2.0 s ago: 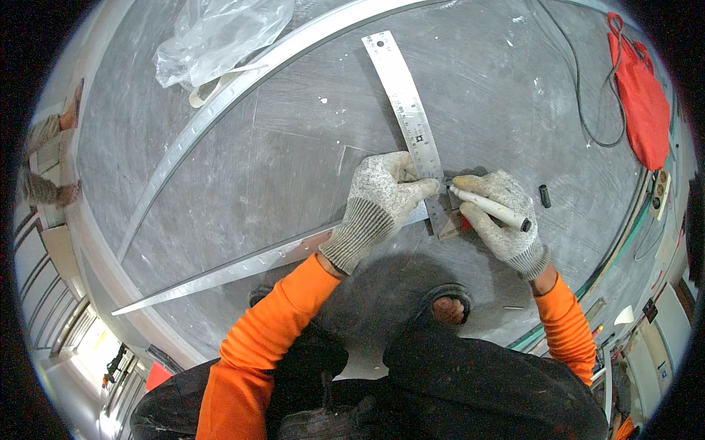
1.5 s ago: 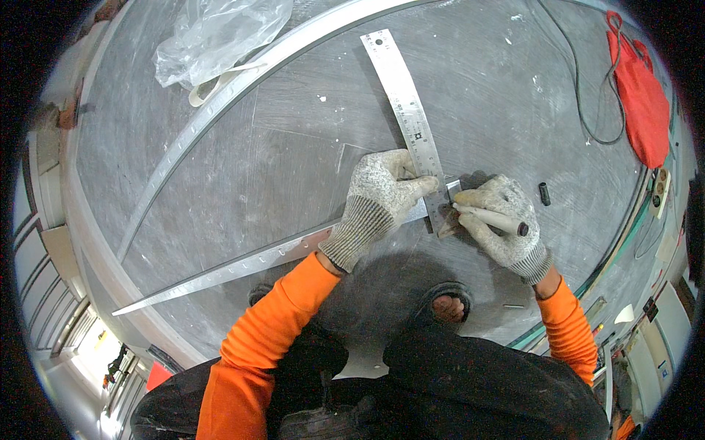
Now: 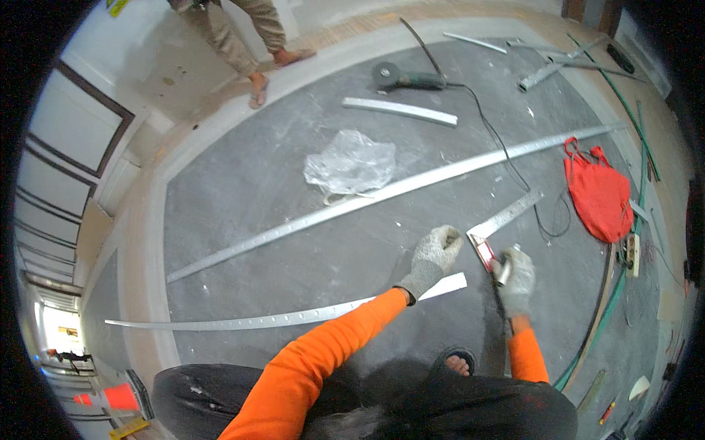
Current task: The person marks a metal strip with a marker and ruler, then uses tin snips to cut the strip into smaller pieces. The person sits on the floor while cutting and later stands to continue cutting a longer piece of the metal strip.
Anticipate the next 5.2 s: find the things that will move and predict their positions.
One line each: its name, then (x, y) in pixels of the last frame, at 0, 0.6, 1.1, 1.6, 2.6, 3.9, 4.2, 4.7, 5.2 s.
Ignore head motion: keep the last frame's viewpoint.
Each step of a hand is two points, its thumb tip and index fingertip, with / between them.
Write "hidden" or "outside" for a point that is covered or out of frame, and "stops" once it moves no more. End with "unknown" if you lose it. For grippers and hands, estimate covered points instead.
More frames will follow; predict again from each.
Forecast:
white marker pen: (498, 272) (521, 286) (558, 287) (548, 288) (561, 285) (553, 290) stops
black marker cap: hidden (509, 260) (489, 241) (503, 259) (545, 278) (539, 280) stops
left hand: (460, 241)/(454, 234) (504, 261)/(503, 252) (471, 233)/(485, 235) (488, 247)/(504, 252) (547, 275)/(533, 273) (546, 417)/(573, 397) unknown
right hand: (496, 264)/(508, 253) (510, 271)/(516, 261) (547, 272)/(538, 244) (529, 272)/(525, 264) (551, 327)/(544, 333) unknown

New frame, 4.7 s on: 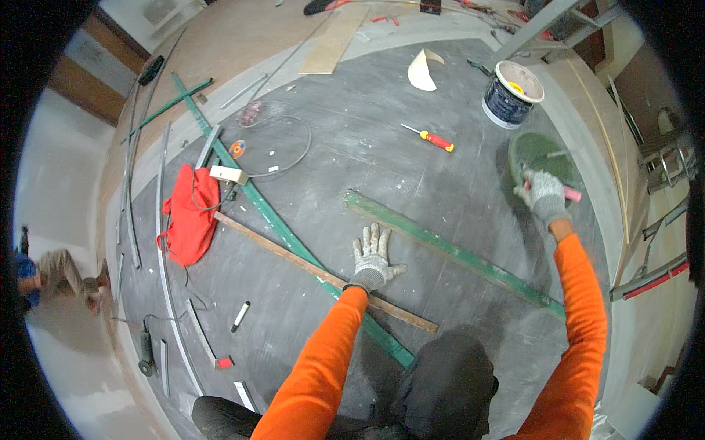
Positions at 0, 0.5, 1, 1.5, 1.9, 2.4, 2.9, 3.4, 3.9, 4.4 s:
long silver metal channel strip: (245, 396) (245, 396) (245, 396) (245, 396) outside outside outside hidden hidden outside
tin snips with teal and pink handles: (554, 188) (430, 191) (144, 407) (225, 397) (256, 416) outside outside hidden outside outside
dark green bucket: (538, 166) (477, 318) hidden hidden hidden hidden hidden hidden hidden hidden
left hand: (403, 267)/(387, 229) (288, 306)/(292, 273) (134, 383)/(140, 368) (229, 406)/(230, 401) outside outside outside outside outside outside
right hand: (523, 187)/(528, 178) (502, 112)/(488, 98) (183, 403)/(168, 375) (244, 390)/(237, 380) (260, 401)/(253, 397) (201, 426)/(201, 425) outside outside outside outside

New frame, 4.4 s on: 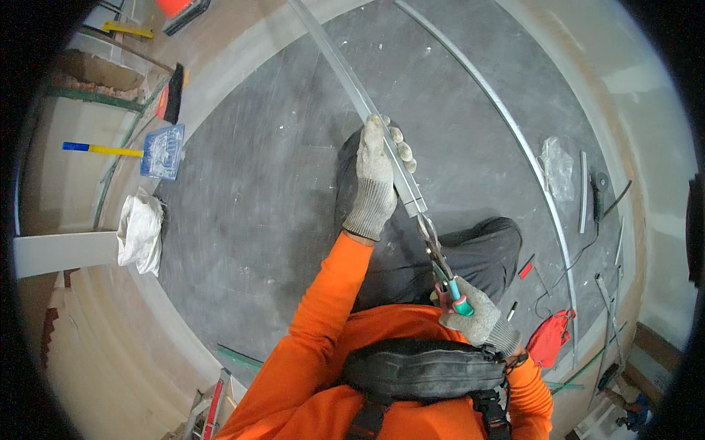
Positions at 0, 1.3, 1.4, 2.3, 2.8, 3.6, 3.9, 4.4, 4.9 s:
long silver metal channel strip: (358, 97) (346, 137) (347, 137) (351, 144) (346, 145) (350, 143) (348, 145) (348, 147) (352, 151)
left hand: (371, 119)/(391, 123) (376, 135)/(387, 144) (374, 135)/(385, 144) (372, 136)/(382, 141) (368, 137)/(381, 141) (369, 139)/(383, 145) (371, 138)/(384, 144) (369, 139)/(383, 142) (361, 139)/(382, 140)
right hand: (441, 320)/(440, 286) (437, 321)/(437, 275) (436, 322)/(435, 277) (432, 314)/(432, 282) (431, 312)/(428, 284) (430, 305)/(429, 287) (432, 303)/(431, 285) (427, 310)/(425, 285) (426, 312)/(426, 284)

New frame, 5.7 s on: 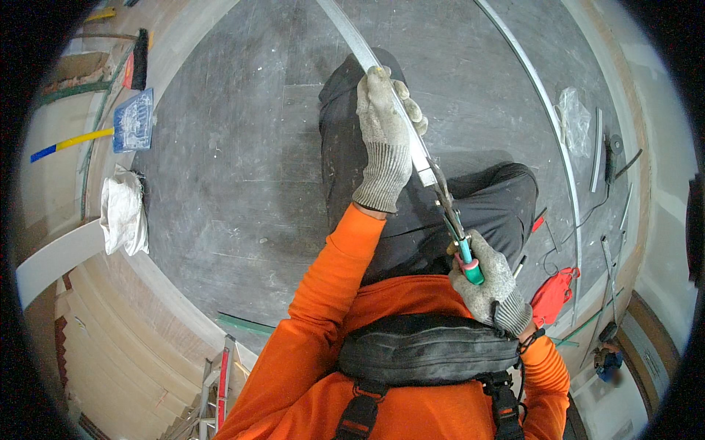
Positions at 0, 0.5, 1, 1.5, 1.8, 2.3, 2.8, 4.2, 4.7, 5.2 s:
long silver metal channel strip: (368, 60) (370, 59) (358, 64) (354, 66) (357, 64) (356, 65) hidden (352, 63) stops
tin snips with teal and pink handles: (455, 225) (460, 243) (451, 234) (444, 231) stops
left hand: (372, 68)/(392, 74) (354, 70)/(406, 61) (337, 75)/(397, 67) (343, 82)/(392, 83) (359, 76)/(394, 85) (354, 78)/(393, 87) unknown
right hand: (455, 272)/(459, 250) (455, 304)/(455, 249) (446, 294)/(440, 255) (439, 293)/(434, 254) (443, 289)/(439, 238) (443, 283)/(436, 239) (443, 276)/(444, 245) (451, 288)/(443, 229) (451, 292)/(441, 234) (449, 284)/(440, 232)

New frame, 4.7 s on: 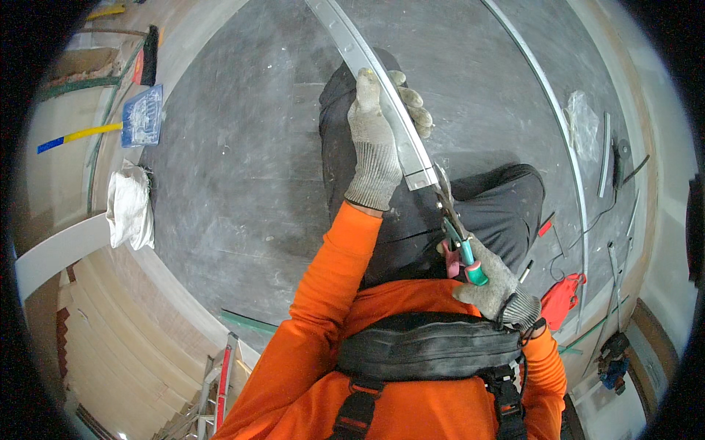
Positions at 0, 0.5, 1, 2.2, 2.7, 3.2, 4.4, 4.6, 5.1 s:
tin snips with teal and pink handles: (455, 229) (453, 227) (454, 227) (449, 232) (447, 224) (437, 223) (447, 229) stops
left hand: (360, 72)/(401, 82) (363, 71)/(401, 81) (363, 72)/(402, 82) (349, 71)/(396, 82) (378, 73)/(405, 89) (376, 75)/(405, 90) (356, 73)/(397, 86) (360, 74)/(397, 88) (361, 76)/(398, 90)
right hand: (457, 293)/(449, 233) (455, 285)/(448, 231) (452, 277)/(448, 246) (454, 290)/(447, 231) (446, 272)/(429, 239) (445, 278)/(425, 242) (449, 287)/(447, 222) (445, 283)/(444, 223) (442, 277)/(440, 232)

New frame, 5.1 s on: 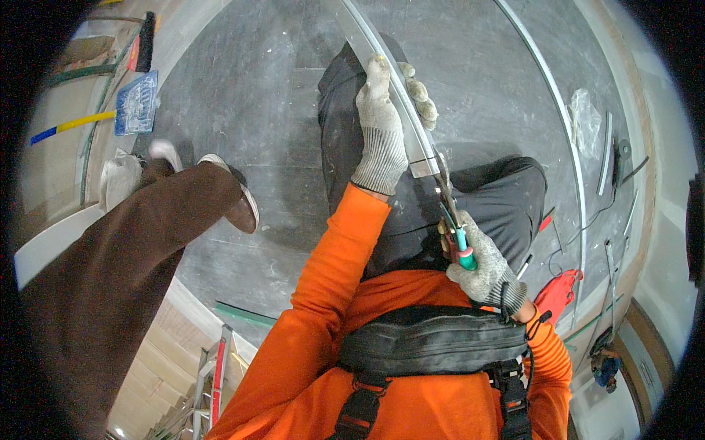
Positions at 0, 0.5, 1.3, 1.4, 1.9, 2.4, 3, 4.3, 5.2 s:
tin snips with teal and pink handles: (453, 217) (453, 217) (448, 224) (447, 224) (446, 234) (453, 233) (454, 229) (448, 226) (447, 224)
left hand: (370, 57)/(407, 74) (370, 56)/(406, 73) (355, 61)/(401, 71) (345, 61)/(398, 73) (339, 66)/(394, 68) (349, 62)/(402, 68) (353, 62)/(404, 71) (376, 66)/(399, 45) (373, 62)/(409, 43)
right hand: (447, 270)/(447, 223) (448, 266)/(450, 223) (446, 287)/(440, 234) (447, 285)/(439, 231) (447, 292)/(438, 235) (449, 282)/(451, 246) (457, 270)/(461, 248) (443, 286)/(436, 230) (442, 283)/(433, 235)

